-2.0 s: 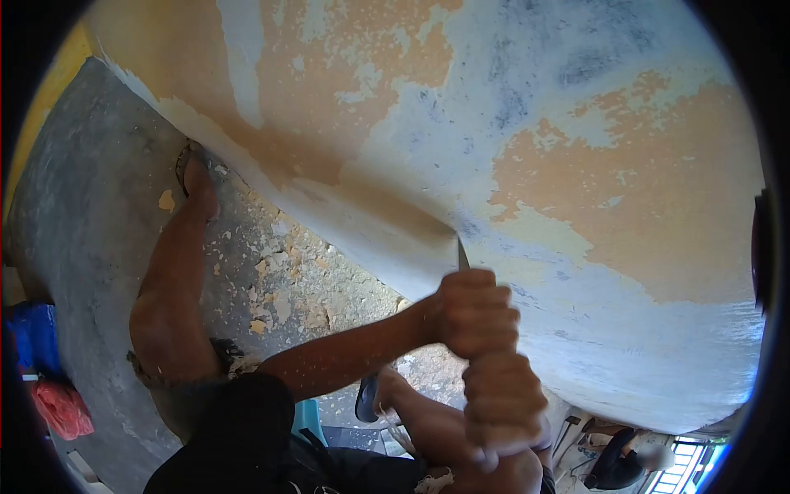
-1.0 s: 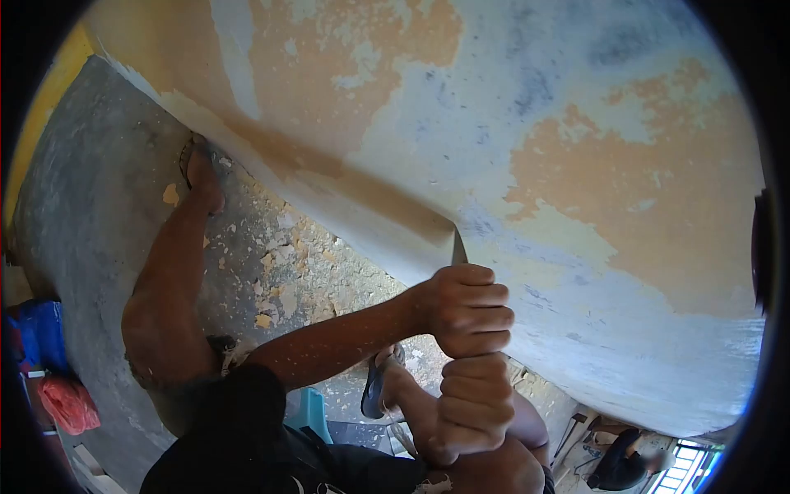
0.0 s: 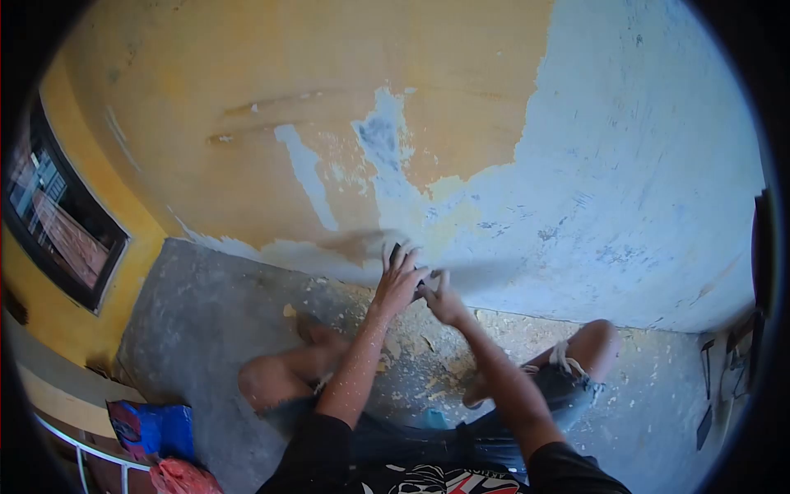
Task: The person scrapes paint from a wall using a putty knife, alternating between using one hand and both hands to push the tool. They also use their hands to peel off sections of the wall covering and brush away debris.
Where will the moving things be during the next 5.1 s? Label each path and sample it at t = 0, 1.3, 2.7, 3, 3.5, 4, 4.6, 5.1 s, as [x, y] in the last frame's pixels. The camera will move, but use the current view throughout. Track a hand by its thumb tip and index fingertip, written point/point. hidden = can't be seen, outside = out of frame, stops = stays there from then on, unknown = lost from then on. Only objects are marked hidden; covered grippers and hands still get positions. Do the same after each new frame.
metal putty knife: [409, 272] [419, 260] [420, 259] [421, 253] [422, 249] [424, 248] [419, 244] [415, 237]
left hand: [422, 289]/[428, 274] [412, 248]/[417, 252] [411, 240]/[420, 246] [411, 234]/[421, 241] [413, 232]/[422, 238] [413, 232]/[422, 238] [405, 227]/[416, 233] [404, 223]/[413, 229]
right hand: [420, 292]/[431, 283] [423, 272]/[420, 277] [425, 269]/[422, 283] [425, 264]/[422, 280] [427, 262]/[423, 282] [427, 262]/[424, 282] [424, 253]/[421, 267] [421, 252]/[417, 270]

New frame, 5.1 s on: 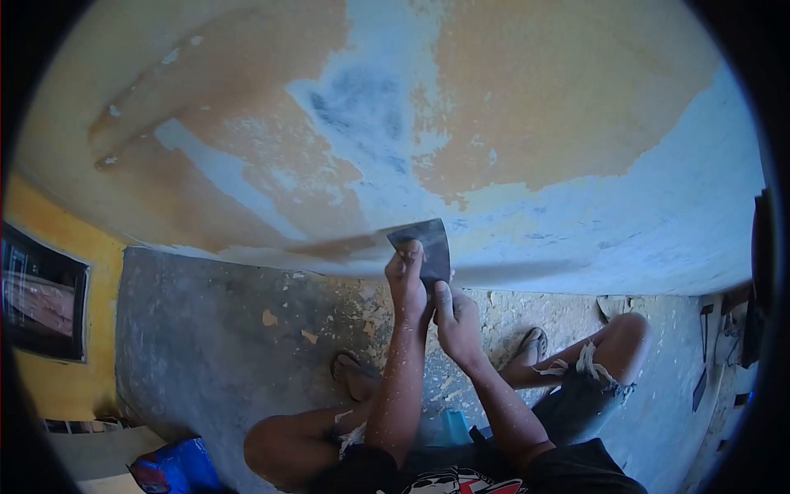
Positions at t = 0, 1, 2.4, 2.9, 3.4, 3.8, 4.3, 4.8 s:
metal putty knife: [430, 259] [441, 247] [452, 250] [448, 251] [424, 233] [433, 254] [422, 240] [431, 229]
left hand: [412, 242]/[423, 244] [423, 236]/[434, 241] [436, 232]/[442, 236] [430, 229]/[443, 234] [407, 225]/[418, 224] [408, 225]/[419, 229] [398, 219]/[407, 219] [414, 217]/[424, 224]
right hand: [441, 285]/[434, 303] [452, 282]/[444, 307] [464, 276]/[458, 302] [460, 278]/[451, 291] [446, 275]/[440, 287] [441, 273]/[433, 293] [435, 273]/[429, 289] [440, 274]/[424, 294]

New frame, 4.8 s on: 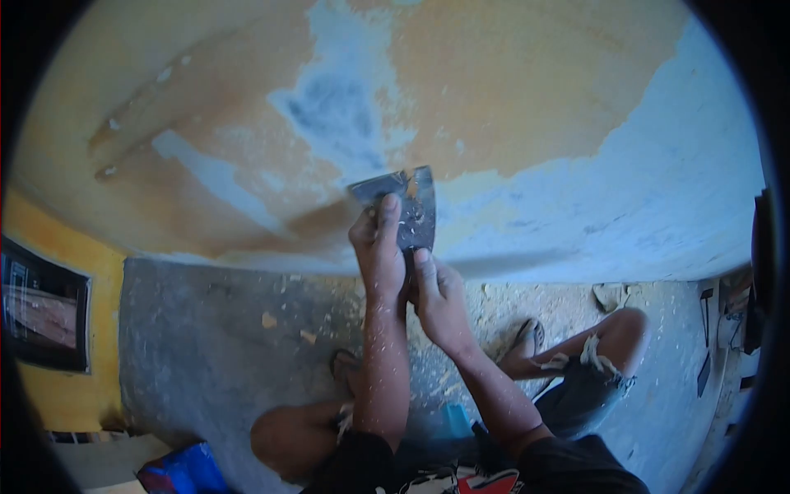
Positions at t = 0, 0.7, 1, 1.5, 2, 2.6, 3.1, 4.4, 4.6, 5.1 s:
metal putty knife: [411, 222] [442, 248] [439, 244] [439, 228] [452, 240] [445, 219] [444, 293] [438, 274] [440, 273] [445, 272]
left hand: [392, 211]/[405, 218] [420, 215]/[424, 213] [419, 215]/[427, 217] [418, 210]/[427, 213] [432, 215]/[440, 224] [424, 187]/[432, 195] [440, 270]/[453, 266] [428, 257]/[441, 259] stops
right hand: [423, 267]/[410, 287] [448, 263]/[436, 289] [446, 267]/[434, 287] [446, 262]/[437, 288] [458, 264]/[443, 289] [453, 243]/[440, 260] [446, 307]/[440, 302] [436, 288]/[439, 303] [439, 286]/[443, 301] [447, 285]/[455, 297]

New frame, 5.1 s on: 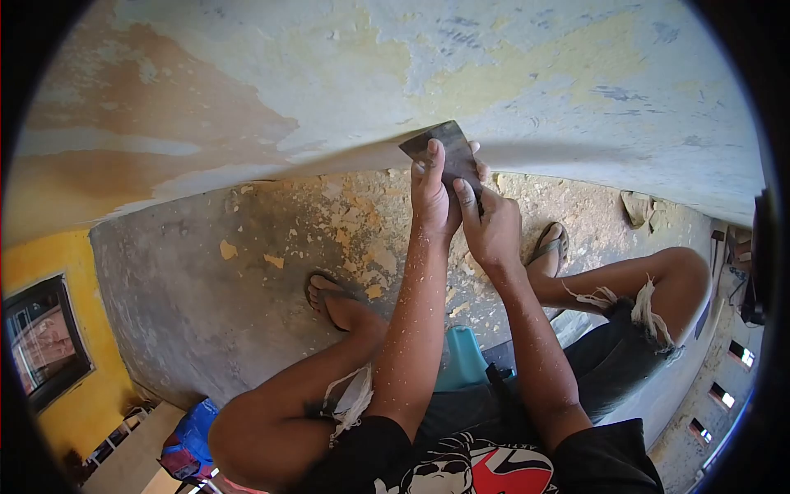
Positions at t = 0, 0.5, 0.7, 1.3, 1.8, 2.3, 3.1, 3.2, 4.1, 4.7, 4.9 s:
metal putty knife: [454, 163] [517, 158] [503, 139] [522, 140] [545, 119] hidden [734, 279] [697, 275] [526, 186] [509, 167] [509, 168]
left hand: [429, 140]/[453, 137] [493, 124]/[517, 125] [478, 105]/[511, 106] [505, 105]/[528, 110] [510, 70]/[543, 84] unknown
right hand: [459, 184]/[469, 202] [520, 181]/[525, 203] [514, 173]/[518, 192] [525, 176]/[528, 198] [542, 161]/[538, 170] [727, 277]/[638, 145] [722, 307]/[707, 290] [688, 303]/[672, 293] [565, 232]/[548, 198] [552, 238]/[541, 197] [562, 243]/[554, 206]

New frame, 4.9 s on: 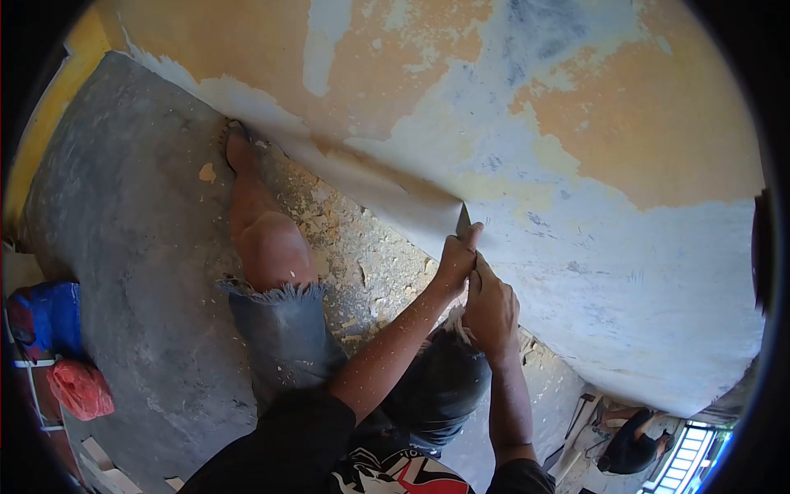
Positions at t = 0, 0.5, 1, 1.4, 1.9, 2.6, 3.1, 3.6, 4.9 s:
metal putty knife: [467, 235] [459, 226] [454, 233] [430, 223] [428, 225] [506, 218] [511, 205] [520, 205] [524, 196]
left hand: [478, 224]/[478, 249] [470, 215]/[474, 237] [437, 215]/[452, 222] [417, 204]/[432, 208] [418, 210]/[431, 215] [517, 207]/[512, 201] [524, 187]/[515, 185] [533, 183]/[524, 184] [535, 179]/[521, 183]
right hand: [480, 276]/[481, 261] [468, 260]/[469, 243] [465, 257]/[464, 245] [433, 247]/[435, 237] [432, 250]/[437, 240] [495, 254]/[483, 252] [497, 241]/[488, 225] [504, 238]/[486, 229] [511, 243]/[496, 234]

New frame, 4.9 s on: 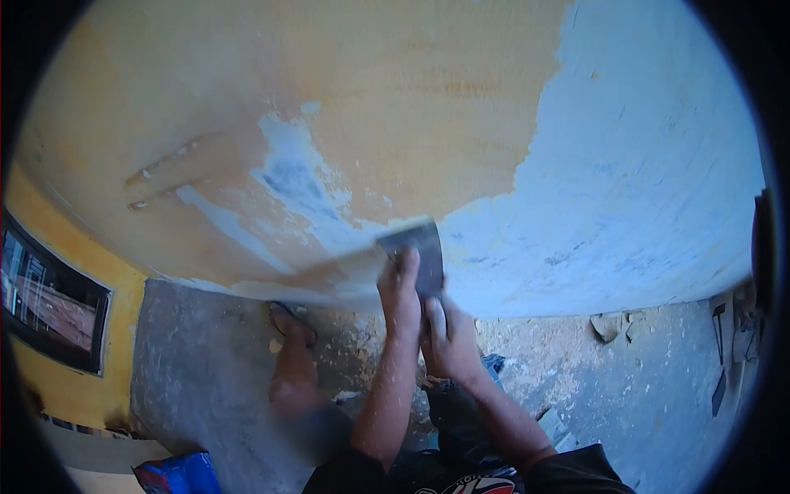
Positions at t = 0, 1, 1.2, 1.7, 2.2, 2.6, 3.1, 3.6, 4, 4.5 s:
metal putty knife: [423, 264] [420, 271] [422, 277] [417, 276] [400, 257] [396, 240] [387, 273] [480, 368] [582, 409] [526, 396]
left hand: [411, 253]/[418, 255] [409, 255]/[415, 259] [407, 257]/[414, 261] [402, 253]/[409, 255] [384, 234]/[393, 241] [376, 218]/[383, 226] [368, 256]/[384, 262] [375, 433]/[377, 420] outside/[426, 480] [415, 346]/[419, 315]
right hand: [434, 306]/[429, 303] [429, 304]/[427, 305] [426, 307]/[429, 306] [420, 306]/[420, 304] [405, 300]/[403, 294] [404, 291]/[399, 293] [392, 327]/[402, 329] [495, 407]/[503, 382] [566, 447]/[570, 410] [574, 380]/[583, 353]

